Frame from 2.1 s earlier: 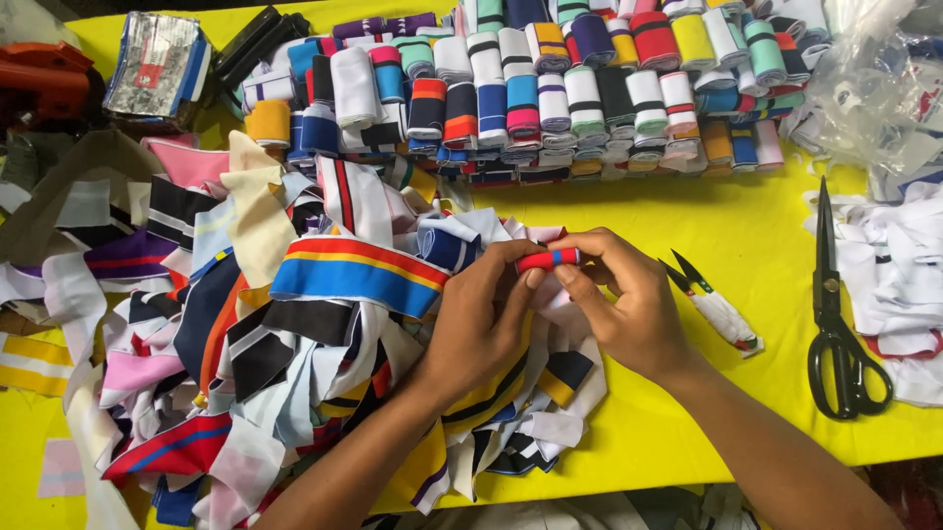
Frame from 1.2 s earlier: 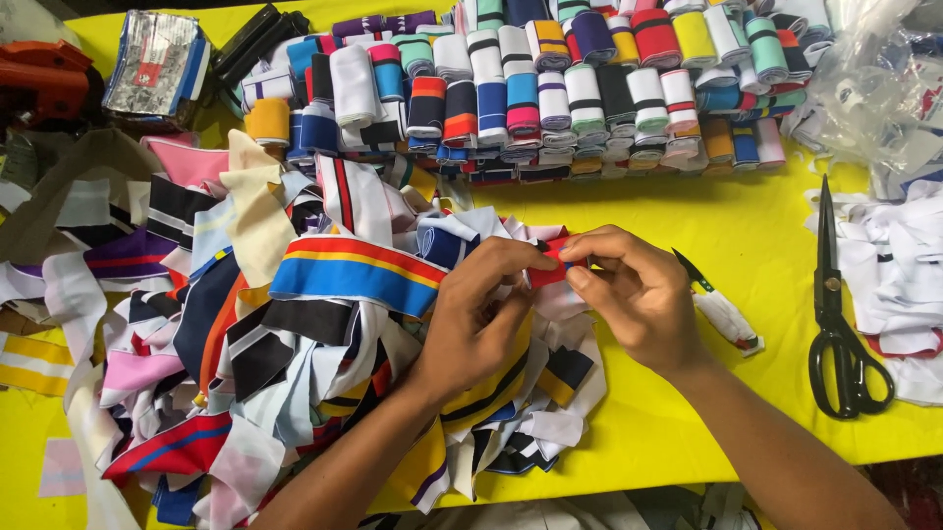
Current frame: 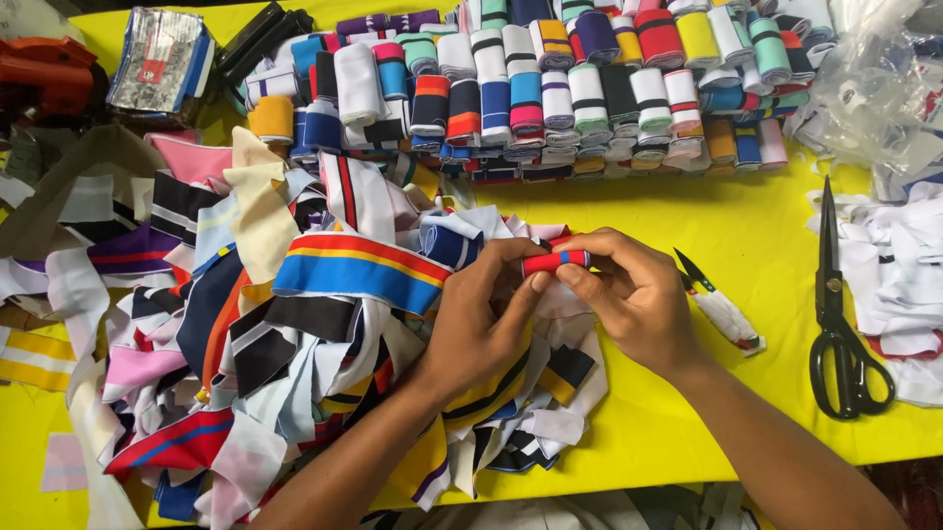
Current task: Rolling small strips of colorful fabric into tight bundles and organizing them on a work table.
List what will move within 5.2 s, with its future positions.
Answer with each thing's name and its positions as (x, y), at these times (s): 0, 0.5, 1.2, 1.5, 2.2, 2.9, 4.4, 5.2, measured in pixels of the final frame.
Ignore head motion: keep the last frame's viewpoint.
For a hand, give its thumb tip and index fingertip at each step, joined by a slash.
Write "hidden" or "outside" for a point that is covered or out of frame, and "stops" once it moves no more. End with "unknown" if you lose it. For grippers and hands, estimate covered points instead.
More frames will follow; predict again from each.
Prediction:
left hand: (541, 275)/(546, 248) (540, 275)/(546, 243) (513, 268)/(545, 249) (532, 279)/(544, 237) (544, 276)/(547, 254) stops
right hand: (566, 275)/(562, 251) (565, 280)/(561, 252) (583, 281)/(568, 255) (575, 281)/(563, 256) (562, 284)/(558, 256) (565, 259)/(533, 231) (568, 284)/(562, 250) (567, 284)/(565, 251)

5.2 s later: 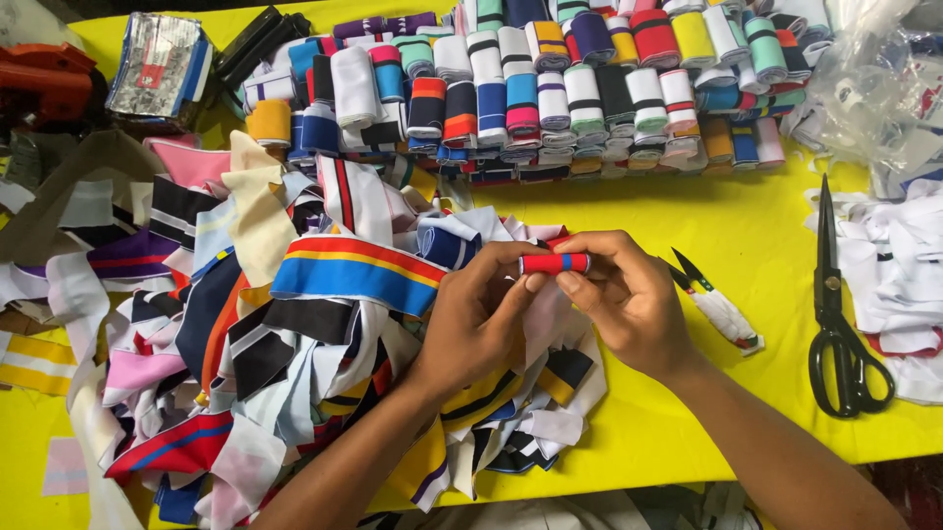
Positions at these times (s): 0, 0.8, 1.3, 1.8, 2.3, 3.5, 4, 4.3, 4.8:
right hand: (565, 284)/(562, 251) (566, 290)/(561, 253) (568, 285)/(564, 252) (577, 280)/(562, 256) (567, 272)/(560, 239) (564, 279)/(553, 247) (566, 277)/(558, 245) (568, 279)/(558, 239) (577, 264)/(564, 237)

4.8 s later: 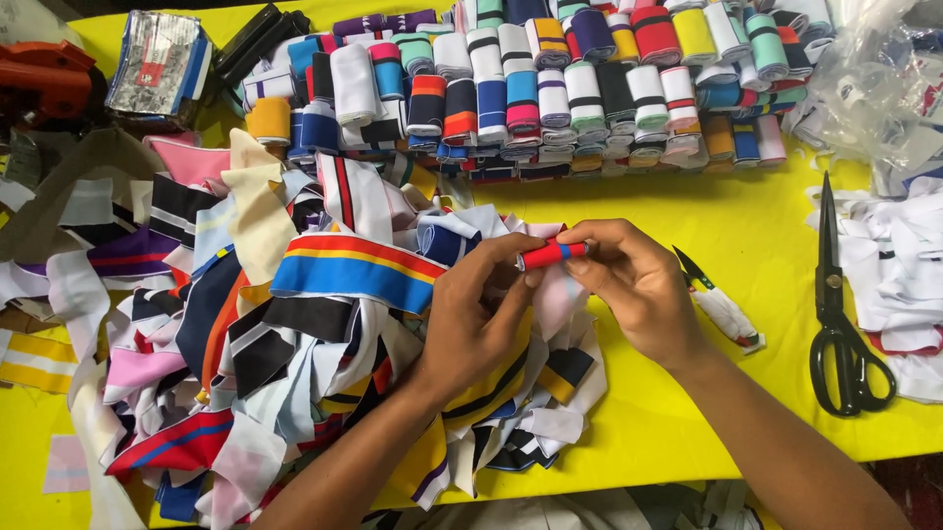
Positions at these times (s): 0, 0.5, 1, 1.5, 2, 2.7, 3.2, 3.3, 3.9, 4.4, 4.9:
left hand: (534, 274)/(540, 239) (497, 261)/(529, 222) (536, 271)/(534, 234) (537, 270)/(540, 243) (543, 277)/(546, 246) (537, 272)/(544, 245) (533, 287)/(547, 251) (530, 276)/(551, 251) (559, 285)/(537, 221) (539, 267)/(545, 245) (536, 271)/(542, 243)
right hand: (575, 262)/(562, 235) (575, 270)/(567, 246) (563, 275)/(557, 238) (560, 269)/(555, 244) (563, 278)/(556, 249) (561, 280)/(554, 245) (570, 286)/(563, 250) (573, 284)/(563, 253) (558, 276)/(566, 223) stops

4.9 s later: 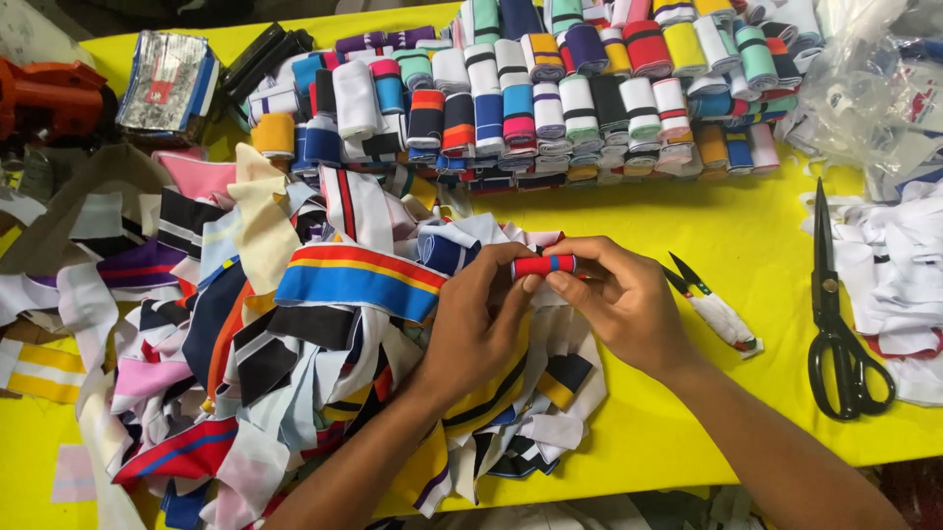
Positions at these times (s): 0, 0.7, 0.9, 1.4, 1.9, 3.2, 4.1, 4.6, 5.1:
red fabric roll with blue stripe: (544, 265) (546, 265) (546, 265) (548, 269) (546, 270) (551, 267) (680, 195) (799, 137) (699, 148)
left hand: (533, 278)/(539, 251) (532, 280)/(539, 249) (535, 282)/(540, 252) (537, 288)/(539, 251) (536, 277)/(542, 244) (549, 284)/(551, 268) (574, 308)/(571, 298) (654, 323)/(621, 300) (669, 254)/(675, 225)
right hand: (555, 282)/(548, 252) (556, 285)/(546, 254) (557, 286)/(545, 254) (559, 285)/(547, 254) (569, 281)/(554, 260) (562, 282)/(560, 240) (697, 210)/(711, 194) (809, 143)/(841, 119) (706, 148)/(709, 131)

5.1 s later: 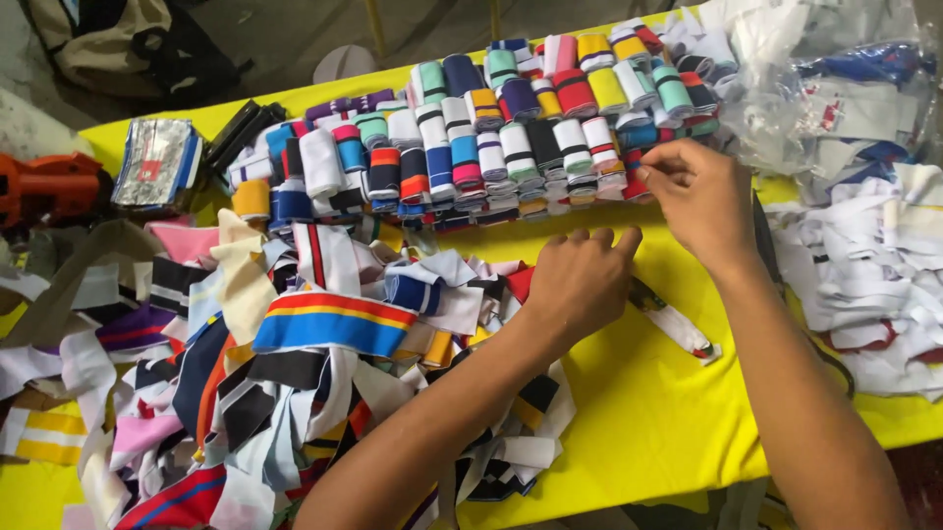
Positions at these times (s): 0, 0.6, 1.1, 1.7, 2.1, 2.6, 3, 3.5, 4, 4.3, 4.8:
bunch of loose multicolored fabric strips: (414, 375) (414, 375) (414, 375) (414, 375) (414, 375) (414, 375) (424, 379) (441, 373) (450, 352) (451, 359) (470, 359)
left hand: (622, 273)/(624, 246) (607, 259)/(621, 213) (611, 260)/(622, 211) (610, 259)/(619, 210) (611, 268)/(614, 220) (484, 323)/(501, 297) (491, 322)/(497, 300) (465, 329)/(457, 298) (509, 370)/(454, 277) (425, 344)/(440, 328) (486, 384)/(489, 300)
right hand: (644, 173)/(644, 158) (642, 174)/(630, 163) (638, 189)/(626, 168) (639, 192)/(625, 172) (659, 194)/(634, 162) (549, 294)/(532, 274) (507, 317)/(475, 296) (467, 372)/(455, 290) (538, 295)/(528, 285) (494, 346)/(484, 305) (516, 327)/(511, 294)

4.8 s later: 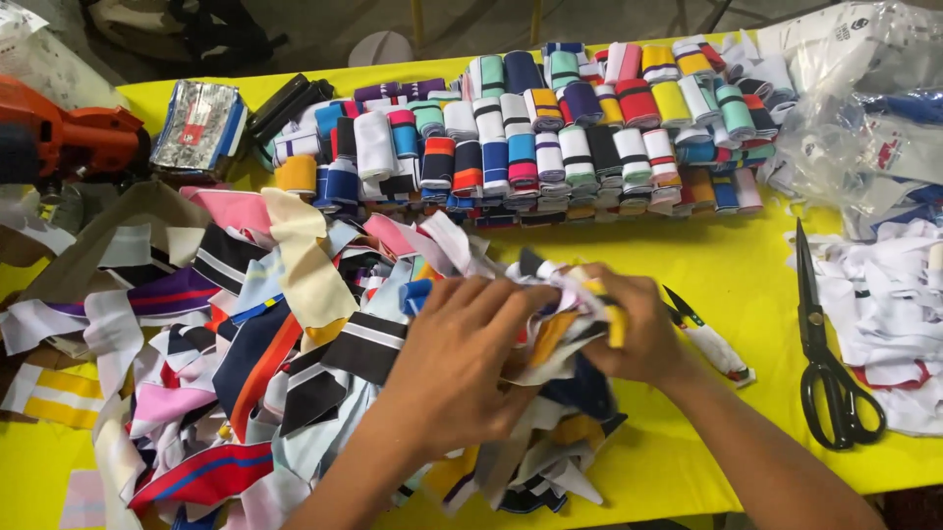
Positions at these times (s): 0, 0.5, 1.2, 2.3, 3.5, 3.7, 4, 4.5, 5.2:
bunch of loose multicolored fabric strips: (519, 353) (515, 362) (505, 371) (501, 371) (501, 387) stops
mint and white fabric strip with black stripe: hidden hidden hidden hidden (642, 342) (606, 344) (579, 264) (649, 233) (577, 302)
left hand: (537, 381)/(553, 296) (478, 373)/(466, 322) (434, 400)/(457, 278) (576, 364)/(535, 277) (560, 346)/(577, 328) (570, 332)/(598, 342) (538, 247)/(557, 241) (601, 374)/(622, 383) (558, 301)/(531, 299)
right hand: (566, 326)/(563, 293) (544, 349)/(545, 292) (541, 380)/(521, 321) (591, 295)/(562, 260) (725, 269)/(708, 259) (631, 272)/(607, 264) (585, 338)/(594, 350) (701, 224)/(715, 188) (587, 286)/(581, 272)

